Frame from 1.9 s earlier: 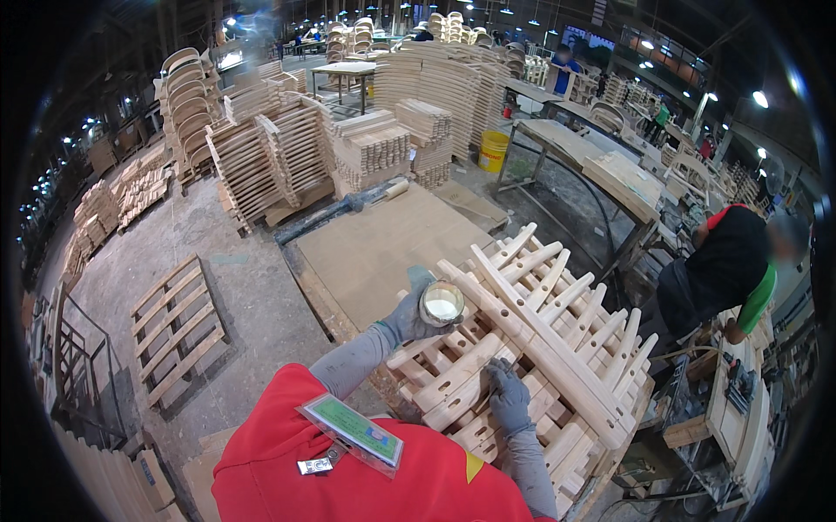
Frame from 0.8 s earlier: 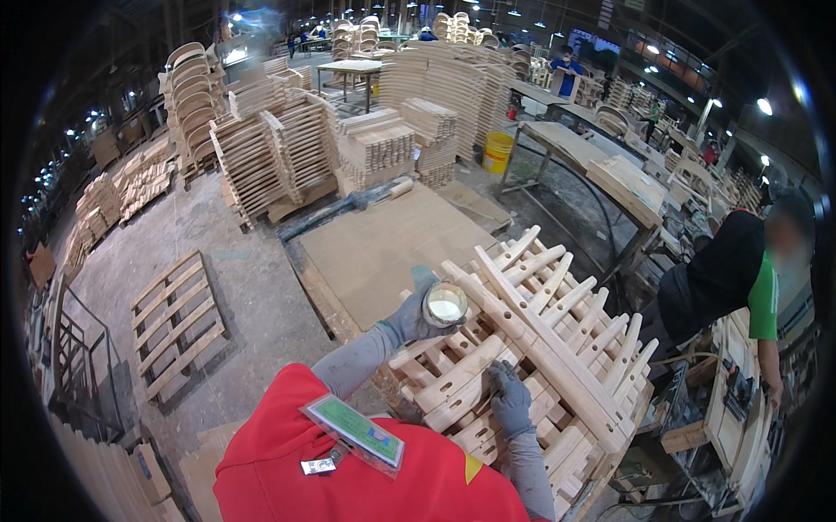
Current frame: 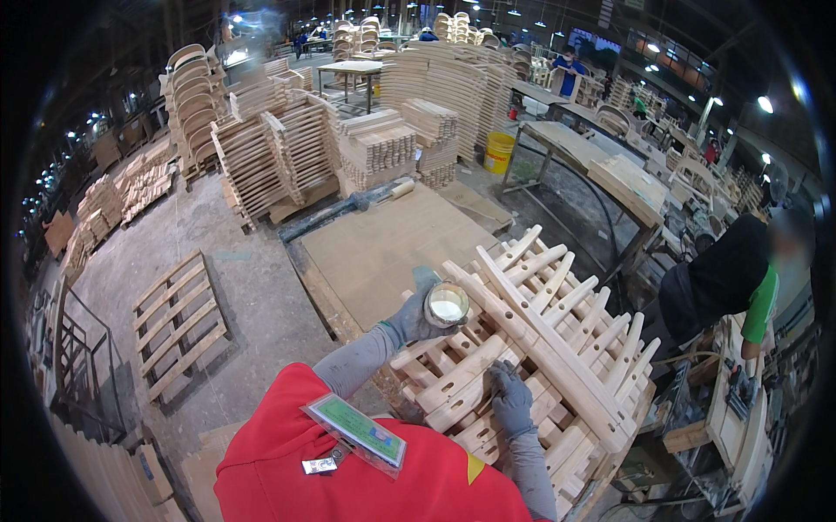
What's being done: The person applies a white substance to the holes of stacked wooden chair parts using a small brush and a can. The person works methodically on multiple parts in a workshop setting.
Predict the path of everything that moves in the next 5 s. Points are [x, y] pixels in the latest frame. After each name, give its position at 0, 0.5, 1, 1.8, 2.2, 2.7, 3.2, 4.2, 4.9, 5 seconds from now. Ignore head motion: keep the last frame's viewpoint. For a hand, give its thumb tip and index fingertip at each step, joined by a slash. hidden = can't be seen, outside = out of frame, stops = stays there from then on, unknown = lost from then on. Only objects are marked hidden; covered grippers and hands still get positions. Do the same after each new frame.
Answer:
can of white glue: [447, 305] [447, 305] [447, 305] [446, 304] [447, 305] [444, 306] [439, 299] [565, 352] [583, 367] [583, 360]
thin wooden brush: hidden hidden hidden hidden hidden hidden [566, 365] [626, 387] [631, 393] [653, 390]
gray-green scraper blade: [423, 275] [424, 275] [424, 274] [424, 273] [424, 274] [422, 276] [423, 273] [557, 303] [577, 325] [576, 317]
right hand: [500, 387]/[493, 371] [501, 387]/[494, 371] [501, 386]/[494, 371] [499, 386]/[493, 371] [501, 385]/[494, 370] [497, 387]/[492, 372] [534, 394]/[552, 369] [603, 380]/[611, 372] [640, 386]/[632, 385] [665, 379]/[657, 380]

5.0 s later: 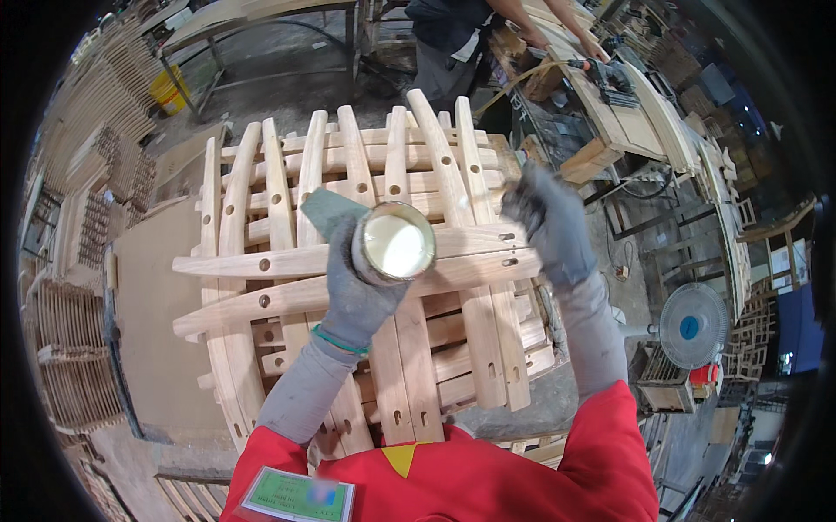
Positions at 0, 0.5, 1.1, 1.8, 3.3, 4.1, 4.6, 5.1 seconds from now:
can of white glue: [395, 244] [373, 230] [376, 230] [387, 228] [387, 232] [387, 230] [384, 229] [326, 216]
thin wooden brush: [529, 193] [502, 147] [501, 137] [479, 200] [462, 131] [474, 181] [448, 190] [438, 136]
gray-green scraper blade: [328, 209] [309, 209] [309, 210] [316, 208] [317, 211] [314, 212] [314, 212] [258, 230]
left hand: [344, 223]/[387, 205] [322, 217]/[360, 197] [322, 216]/[363, 196] [334, 215]/[374, 196] [331, 221]/[365, 203] [332, 219]/[370, 199] [334, 216]/[374, 194] [274, 226]/[301, 194]
right hand: [534, 167]/[521, 173] [495, 137]/[498, 140] [482, 145]/[491, 147] [448, 216]/[450, 197] [449, 131]/[459, 132] [442, 199]/[447, 180] [458, 176]/[447, 179] [420, 139]/[426, 140]

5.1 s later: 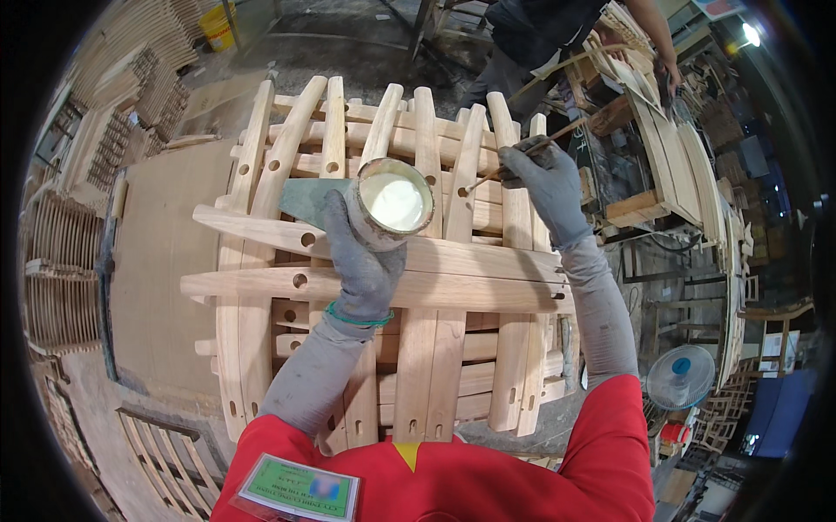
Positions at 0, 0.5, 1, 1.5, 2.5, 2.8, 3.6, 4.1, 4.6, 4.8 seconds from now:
can of white glue: [391, 204] [393, 205] [395, 206] [399, 205] [381, 202] [381, 202] [427, 238] [522, 360] [529, 375] [522, 371]
thin wooden brush: [526, 153] [496, 160] [509, 167] [507, 184] [467, 140] [456, 141] [623, 286] [621, 419] [573, 394] [584, 406]
gray-green scraper blade: [308, 200] [309, 198] [311, 197] [312, 196] [303, 214] [301, 214] [340, 197] [461, 299] [503, 318] [493, 319]
left hand: [329, 200]/[366, 171] [329, 200]/[368, 172] [332, 199]/[371, 172] [338, 196]/[384, 170] [320, 204]/[357, 171] [320, 206]/[353, 173] [366, 212]/[403, 190] [486, 337]/[517, 310] [510, 347]/[530, 334] [504, 355]/[525, 331]
right hand: [509, 150]/[511, 152] [471, 173]/[478, 168] [491, 177]/[494, 170] [489, 185]/[493, 171] [445, 149]/[451, 145] [433, 154]/[446, 150] [606, 287]/[613, 266] [597, 426]/[607, 404] [591, 395]/[581, 387] [599, 406]/[587, 401]

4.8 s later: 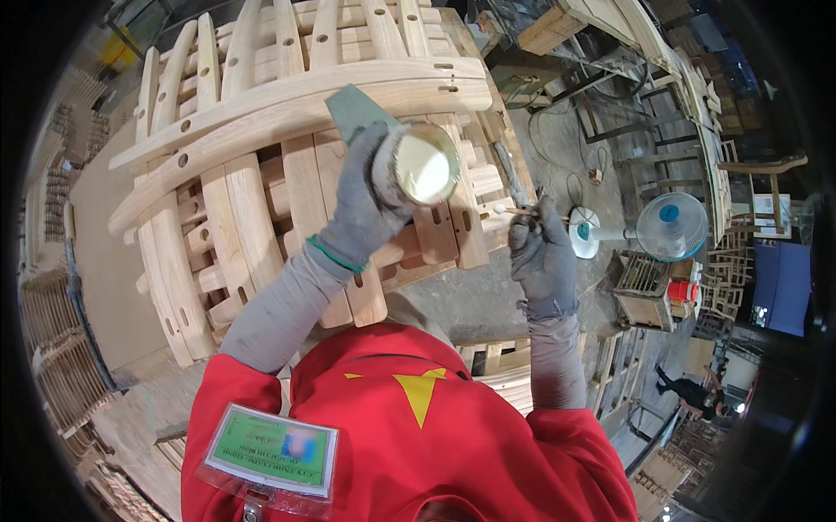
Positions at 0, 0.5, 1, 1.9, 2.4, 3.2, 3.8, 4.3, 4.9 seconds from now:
can of white glue: [418, 166] [401, 149] [401, 150] [412, 158] [419, 164] [400, 150] stops
thin wooden brush: [536, 213] [524, 223] [524, 216] [548, 243] [517, 195] [533, 218] [505, 205] [494, 207] [498, 266]
gray-green scraper blade: [353, 111] [336, 105] [337, 106] [352, 101] [364, 106] [336, 105] [341, 103] stops
left hand: [378, 144]/[406, 122] [354, 129]/[379, 109] [367, 139]/[382, 111] [373, 124]/[396, 115] [382, 130]/[413, 126] [359, 121]/[385, 109] stops
right hand: [555, 209]/[537, 205] [541, 214]/[534, 212] [500, 213]/[506, 213] [519, 239]/[527, 227] [500, 192]/[504, 179] [523, 207]/[524, 205] [478, 202]/[482, 199] [460, 205]/[468, 204] [483, 260]/[486, 252]

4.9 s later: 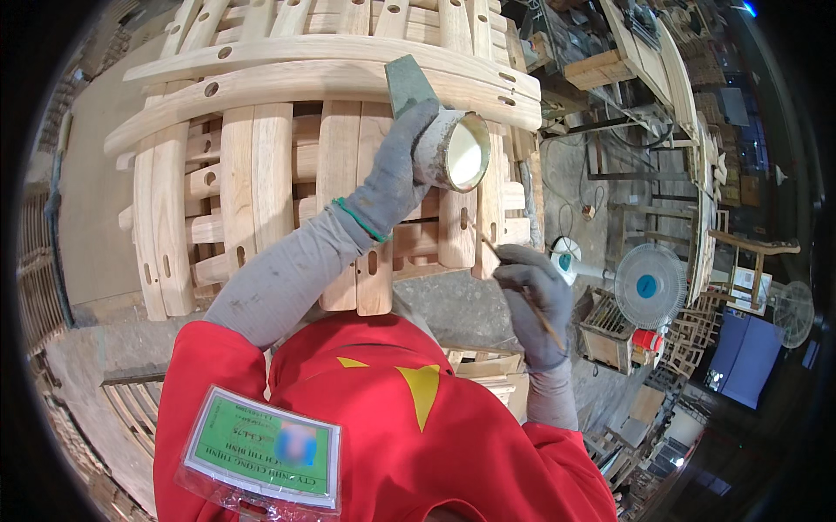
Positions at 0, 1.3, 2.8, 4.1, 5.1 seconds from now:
can of white glue: [453, 150] [443, 124] [407, 133] [348, 188] [330, 143]
thin wooden brush: [517, 284] [473, 248] [406, 334] [420, 229] [403, 285]
gray-green scraper blade: [408, 81] [399, 54] [358, 52] [322, 97] [287, 72]
left hand: [424, 107]/[446, 103] [417, 74]/[441, 82] [392, 127]/[416, 79] [323, 129]/[371, 137] [299, 92]/[340, 91]
right hand: [502, 275]/[510, 269] [471, 242]/[468, 232] [394, 320]/[394, 312] [465, 248]/[445, 236] [374, 267]/[387, 261]

